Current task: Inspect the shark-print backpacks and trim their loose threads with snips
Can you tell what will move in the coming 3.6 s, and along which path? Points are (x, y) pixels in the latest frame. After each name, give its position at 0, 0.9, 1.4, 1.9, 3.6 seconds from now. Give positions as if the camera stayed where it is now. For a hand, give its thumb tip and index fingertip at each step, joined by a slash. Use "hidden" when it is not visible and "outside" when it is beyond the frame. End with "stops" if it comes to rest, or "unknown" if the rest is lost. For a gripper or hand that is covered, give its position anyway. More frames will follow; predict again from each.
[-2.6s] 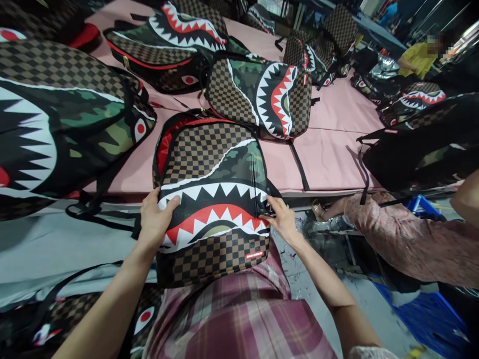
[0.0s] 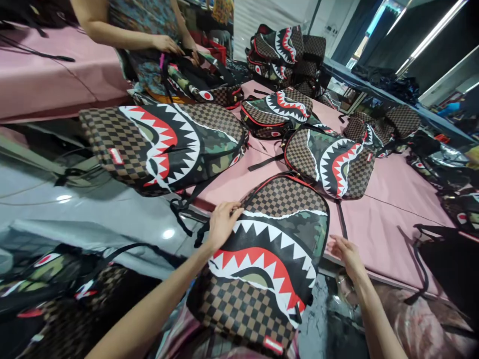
shark-print checkered backpack with red lining: (263, 261) (260, 258) (249, 259) (246, 257) (265, 266)
left hand: (242, 212)/(242, 210) (240, 206)/(241, 208) (238, 205)/(239, 210) (211, 194)/(210, 205) unknown
right hand: (331, 236)/(324, 236) (325, 208)/(320, 207) (251, 208)/(253, 209) (255, 205)/(255, 203) (323, 296)/(311, 295)

